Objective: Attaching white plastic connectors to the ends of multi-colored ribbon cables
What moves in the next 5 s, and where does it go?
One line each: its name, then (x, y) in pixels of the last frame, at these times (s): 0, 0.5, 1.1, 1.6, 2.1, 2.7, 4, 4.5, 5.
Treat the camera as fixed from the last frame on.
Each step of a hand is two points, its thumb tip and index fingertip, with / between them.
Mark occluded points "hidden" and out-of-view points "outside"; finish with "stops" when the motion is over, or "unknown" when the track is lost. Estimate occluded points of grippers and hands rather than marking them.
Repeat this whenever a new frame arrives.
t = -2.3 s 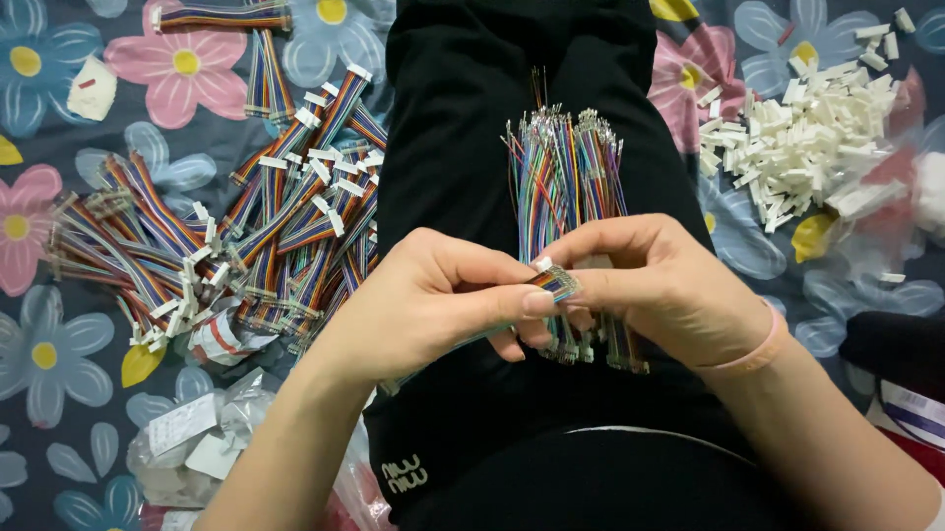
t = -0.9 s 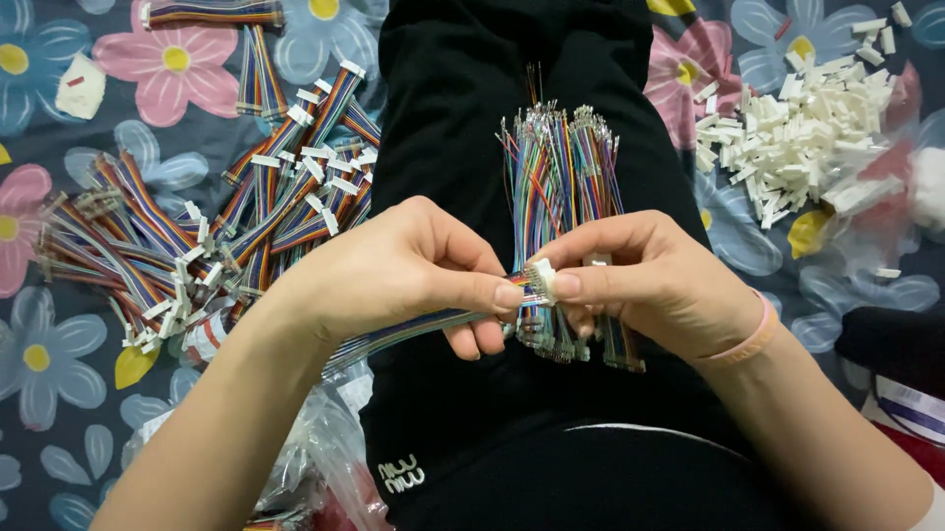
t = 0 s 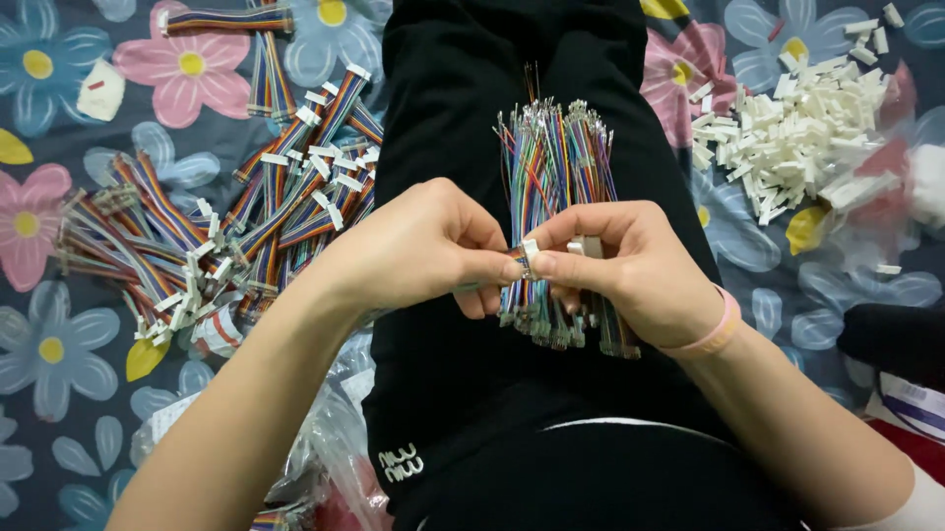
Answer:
rainbow ribbon cable: (436, 288) (454, 314) (451, 304) (448, 291) (446, 291) (332, 271) hidden hidden hidden
white plastic connector: (530, 257) (545, 270) (538, 257) (528, 256) (520, 262) (351, 229) hidden hidden hidden
rainbow ribbon cable: hidden hidden hidden hidden hidden hidden (526, 326) (508, 178) (496, 179)
handful of white connectors: (586, 248) (595, 261) (585, 254) (577, 255) (569, 261) (596, 262) (641, 385) hidden hidden
left hand: (521, 272)/(498, 298) (537, 295)/(507, 332) (526, 285)/(527, 310) (512, 270)/(506, 294) (507, 279)/(506, 305) (476, 271)/(453, 270) (458, 175)/(513, 180) (548, 282)/(567, 253) (521, 217)/(541, 217)
right hand: (530, 264)/(528, 257) (551, 276)/(540, 262) (540, 264)/(533, 250) (529, 264)/(523, 252) (520, 272)/(517, 256) (563, 210)/(537, 219) (595, 444)/(553, 448) (530, 296)/(550, 320) (528, 309)/(537, 327)

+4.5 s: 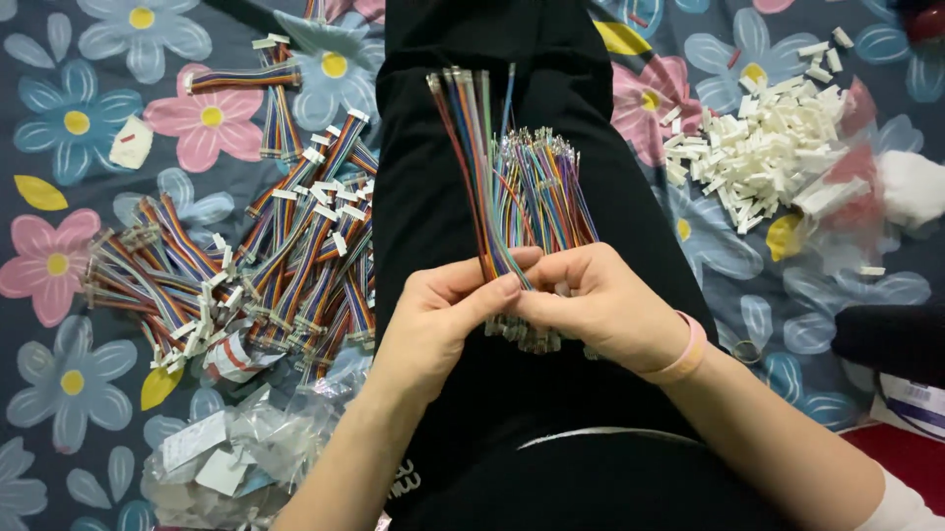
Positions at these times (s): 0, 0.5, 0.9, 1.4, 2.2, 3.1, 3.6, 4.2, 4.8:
rainbow ribbon cable: (478, 192) (467, 192) (438, 241) (483, 345) (479, 349) (473, 353) (482, 306) (444, 342) (445, 357)
white plastic connector: hidden hidden hidden hidden hidden hidden hidden (508, 274) (501, 301)
left hand: (517, 280)/(537, 256) (486, 221)/(507, 223) (415, 171)/(441, 167) (534, 297)/(540, 316) (526, 302)/(537, 315) (516, 302)/(530, 315) (505, 283)/(516, 300) (493, 309)/(514, 310) (508, 335)/(525, 343)
right hand: (506, 297)/(526, 319) (504, 309)/(514, 326) (504, 332)/(485, 338) (526, 247)/(517, 270) (521, 249)/(522, 279) (528, 245)/(562, 317) (511, 248)/(491, 260) (510, 281)/(491, 273) (507, 305)/(491, 301)

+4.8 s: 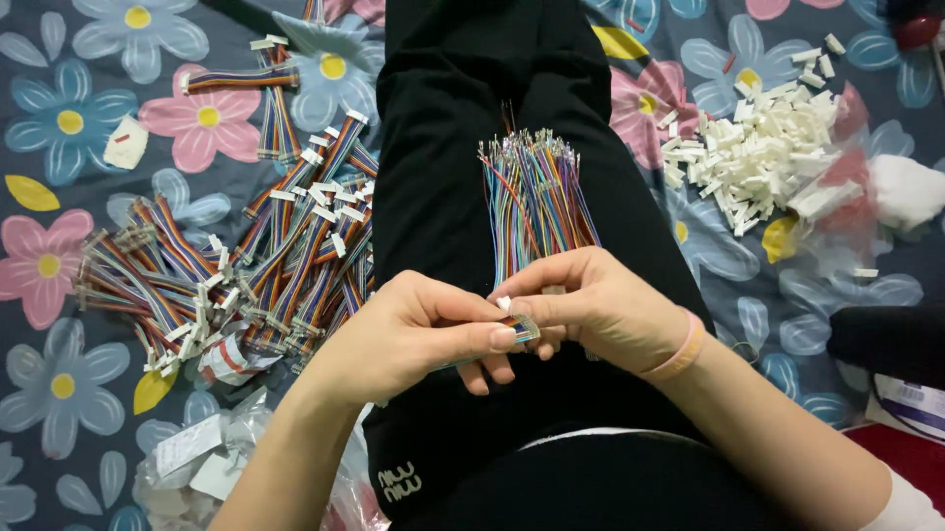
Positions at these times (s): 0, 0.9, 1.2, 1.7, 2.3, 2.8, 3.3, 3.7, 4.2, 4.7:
rainbow ribbon cable: (450, 361) (422, 357) (420, 360) (415, 364) (424, 365) (426, 369) (426, 371) (424, 376) (415, 380) (415, 380)
white plastic connector: (505, 305) (511, 304) (510, 310) (508, 315) (507, 316) (507, 324) stops
handful of white connectors: (550, 281) (558, 290) (558, 293) (554, 297) (555, 301) (554, 303) (554, 308) stops
left hand: (513, 339)/(530, 347) (499, 330)/(494, 350) (497, 336)/(494, 353) (495, 339)/(487, 358) (499, 347)/(497, 359) (498, 353)/(497, 363) stops
right hand: (511, 309)/(494, 305) (517, 308)/(491, 290) (517, 312)/(493, 301) (510, 315)/(492, 307) (508, 314)/(492, 307) (511, 324)/(493, 317) stops

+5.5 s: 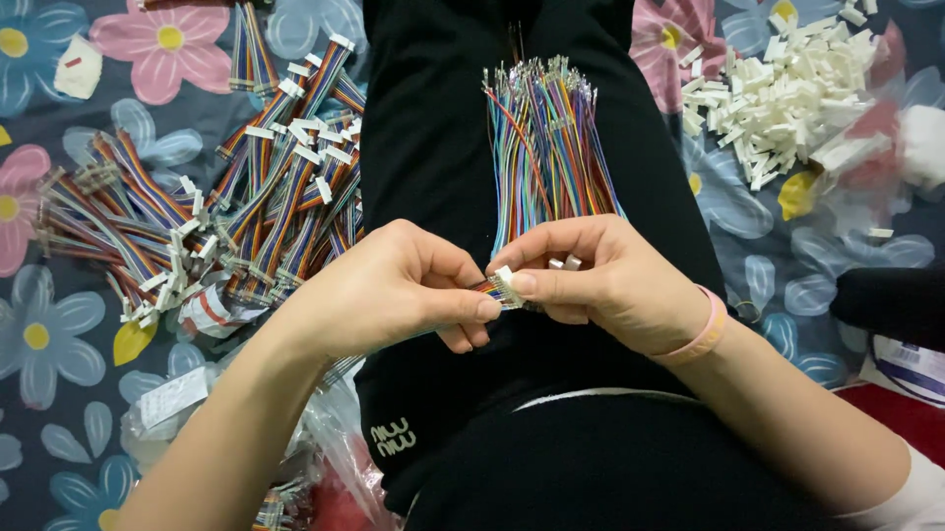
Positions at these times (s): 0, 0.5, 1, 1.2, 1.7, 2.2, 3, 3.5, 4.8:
rainbow ribbon cable: (413, 332) (412, 334) (415, 336) (415, 337) (416, 336) (411, 340) (416, 336) (424, 331) (457, 309)
white plastic connector: (508, 283) (512, 285) (512, 289) (510, 287) (506, 281) (500, 290) (496, 287) (489, 277) (517, 265)
handful of white connectors: (564, 264) (571, 263) (574, 271) (574, 270) (575, 270) (569, 278) (566, 284) (555, 279) (588, 265)
left hand: (499, 310)/(494, 324) (501, 308)/(496, 323) (501, 313)/(499, 325) (502, 312)/(499, 326) (502, 305)/(496, 318) (495, 312)/(491, 324) (480, 309)/(475, 341) (484, 297)/(471, 334) (464, 278)/(470, 294)
right hand: (507, 279)/(496, 278) (516, 285)/(500, 281) (512, 288)/(498, 284) (511, 284)/(494, 279) (506, 278)/(493, 275) (500, 287)/(490, 282) (496, 286)/(489, 277) (491, 281)/(479, 273) (520, 263)/(506, 267)

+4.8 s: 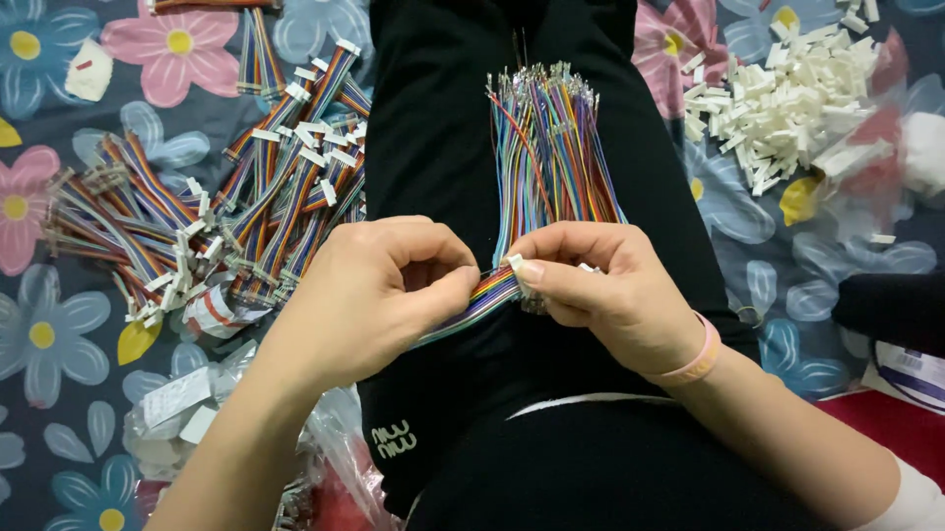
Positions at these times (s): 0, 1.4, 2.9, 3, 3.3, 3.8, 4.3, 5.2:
rainbow ribbon cable: (458, 313) (464, 308) (369, 68) stops
white plastic connector: (518, 270) (515, 269) (347, 1) stops
rainbow ribbon cable: hidden hidden (597, 228) (592, 230) (602, 277) (570, 174) (542, 173) (534, 319)
left hand: (466, 281)/(471, 297) (478, 272)/(479, 287) (590, 286)/(567, 307) (575, 274)/(530, 313) (580, 311)/(578, 321) (573, 255)/(555, 262) (558, 258)/(575, 240) (585, 258)/(581, 291)
right hand: (521, 268)/(507, 271) (516, 267)/(504, 270) (627, 322)/(628, 355) (605, 315)/(625, 349) (634, 356)/(666, 390) (561, 294)/(577, 342) (539, 294)/(560, 319) (575, 221)/(565, 245)

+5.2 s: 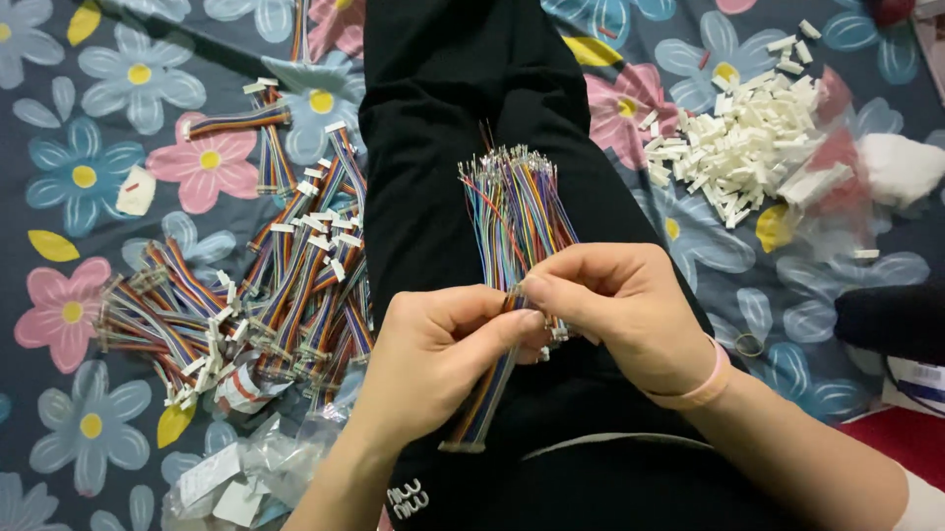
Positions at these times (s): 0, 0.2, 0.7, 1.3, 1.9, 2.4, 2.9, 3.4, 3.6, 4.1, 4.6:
rainbow ribbon cable: (492, 376) (491, 380) (495, 379) (491, 385) (489, 379) (488, 374) (474, 358) (451, 393) (449, 400) (438, 396) (432, 395)
white plastic connector: hidden hidden hidden hidden hidden hidden (549, 310) (532, 305) (520, 325) (520, 350) (525, 344)
handful of white connectors: hidden hidden hidden hidden hidden hidden (568, 328) (575, 303) (570, 311) hidden hidden
left hand: (537, 318)/(541, 346) (533, 319)/(537, 345) (533, 324)/(534, 357) (529, 326)/(538, 354) (527, 322)/(539, 339) (525, 318)/(540, 331) (504, 311)/(519, 313) (500, 362)/(517, 362) (506, 372)/(524, 368) (506, 374)/(518, 383) (505, 371)/(499, 396)
right hand: (531, 286)/(527, 306) (541, 279)/(521, 299) (534, 284)/(523, 304) (517, 298)/(494, 309) (524, 286)/(503, 305) (526, 282)/(504, 302) (542, 281)/(497, 282) (528, 319)/(489, 291) (520, 330)/(488, 283) (526, 348)/(505, 345) (528, 343)/(509, 338)

